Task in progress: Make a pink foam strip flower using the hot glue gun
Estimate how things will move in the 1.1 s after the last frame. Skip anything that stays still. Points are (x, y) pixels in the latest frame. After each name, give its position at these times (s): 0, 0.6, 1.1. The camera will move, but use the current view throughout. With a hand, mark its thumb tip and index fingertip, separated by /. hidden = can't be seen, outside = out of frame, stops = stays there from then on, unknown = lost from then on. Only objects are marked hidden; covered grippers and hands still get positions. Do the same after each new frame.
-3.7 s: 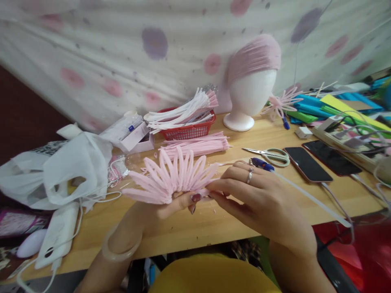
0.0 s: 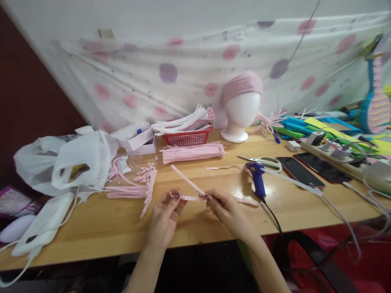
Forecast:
single fuzzy pink strip: (190, 182) (210, 197) (211, 198)
pink measuring tape: (199, 199) (213, 215) (222, 211)
left hand: (181, 194)/(176, 191) (188, 188)/(190, 186) (190, 185)/(191, 182)
right hand: (207, 196)/(202, 201) (218, 199)/(212, 200) (210, 204)/(206, 205)

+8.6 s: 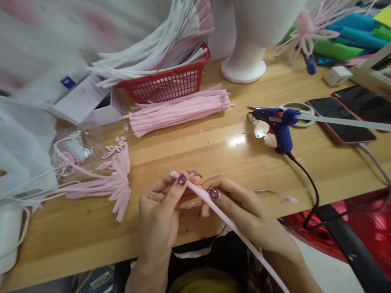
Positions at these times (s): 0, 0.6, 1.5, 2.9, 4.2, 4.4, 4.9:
single fuzzy pink strip: (223, 217) (197, 192) (197, 197) (203, 190) (202, 160) (204, 161) (217, 151)
pink measuring tape: (206, 251) (204, 248) (211, 241) (216, 216) (207, 163) stops
left hand: (189, 174)/(187, 177) (187, 176)/(185, 176) (184, 175)/(180, 177) (187, 170)/(186, 173) (202, 157)/(204, 152) (197, 160)/(202, 153) (177, 151)/(175, 127)
right hand: (209, 190)/(198, 199) (201, 202)/(194, 205) (203, 202)/(197, 208) (207, 191)/(209, 203) (213, 161)/(209, 168) (213, 160)/(205, 161) (235, 144)/(221, 138)

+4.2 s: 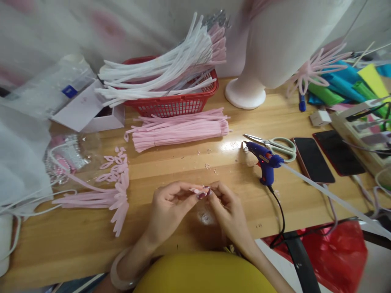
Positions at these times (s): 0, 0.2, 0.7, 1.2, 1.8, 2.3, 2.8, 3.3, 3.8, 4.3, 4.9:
single fuzzy pink strip: (199, 192) (200, 193) (212, 182) (205, 193) (196, 179) (193, 180) (187, 186) (186, 186) (189, 181) (189, 184) (191, 196)
left hand: (200, 193)/(202, 191) (195, 194)/(201, 191) (179, 185)/(180, 165) (208, 193)/(206, 193) (195, 180)/(193, 181) (190, 176)/(189, 170) (180, 178)/(187, 174) (178, 175)/(180, 176) (194, 180)/(197, 179) (188, 175)/(191, 178) (176, 184)/(180, 184)
right hand: (208, 192)/(204, 197) (208, 190)/(201, 189) (228, 179)/(217, 172) (213, 185)/(203, 183) (200, 186)/(190, 190) (198, 183)/(196, 197) (192, 191)/(186, 204) (190, 192)/(193, 210) (195, 190)/(199, 209) (195, 193)/(195, 210) (200, 204)/(205, 218)

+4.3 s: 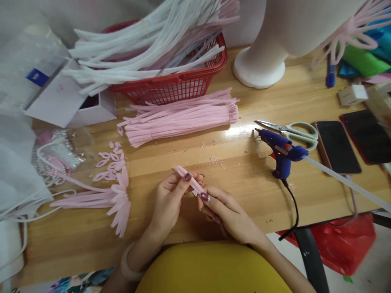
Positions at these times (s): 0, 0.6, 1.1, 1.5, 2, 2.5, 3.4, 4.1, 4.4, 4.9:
single fuzzy pink strip: (194, 184) (196, 200) (196, 207) (204, 205) (200, 202) (196, 188) (195, 188) (197, 201) (196, 195) (192, 192)
left hand: (192, 175)/(195, 176) (178, 190)/(183, 188) (184, 191)/(185, 190) (203, 196)/(207, 197) (195, 185)/(195, 188) (207, 198)/(211, 197) (200, 192)/(204, 188) (192, 186)/(192, 190) (191, 187)/(188, 185) (202, 194)/(198, 191)
right hand: (201, 194)/(201, 211) (207, 208)/(213, 222) (201, 217)/(209, 236) (204, 206)/(194, 220) (203, 210)/(199, 229) (206, 201)/(199, 222) (204, 204)/(202, 224) (206, 211)/(208, 233) stops

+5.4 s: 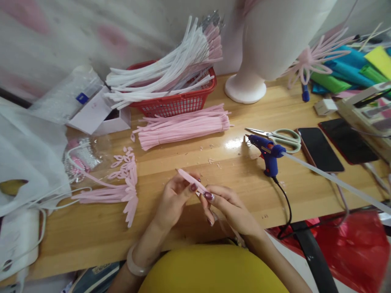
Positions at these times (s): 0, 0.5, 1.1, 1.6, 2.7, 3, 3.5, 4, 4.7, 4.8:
single fuzzy pink strip: (194, 181) (187, 183) (187, 191) (185, 210) (234, 215) (237, 222) (211, 201) (244, 220) (245, 219) (245, 217)
left hand: (199, 184)/(198, 180) (200, 189)/(198, 190) (197, 196)/(197, 195) (192, 215)/(189, 196) (206, 200)/(200, 203) (205, 203)/(203, 208) (209, 200)/(208, 210) (211, 200)/(206, 207) (212, 198)/(205, 199) (212, 199)/(206, 202)
right hand: (204, 192)/(205, 211) (201, 197)/(201, 217) (202, 196)/(206, 218) (198, 210)/(206, 231) (217, 198)/(228, 209) (215, 199)/(227, 213) (215, 206)/(223, 218) (219, 199)/(232, 212) (221, 199)/(233, 213) (220, 197)/(231, 210)

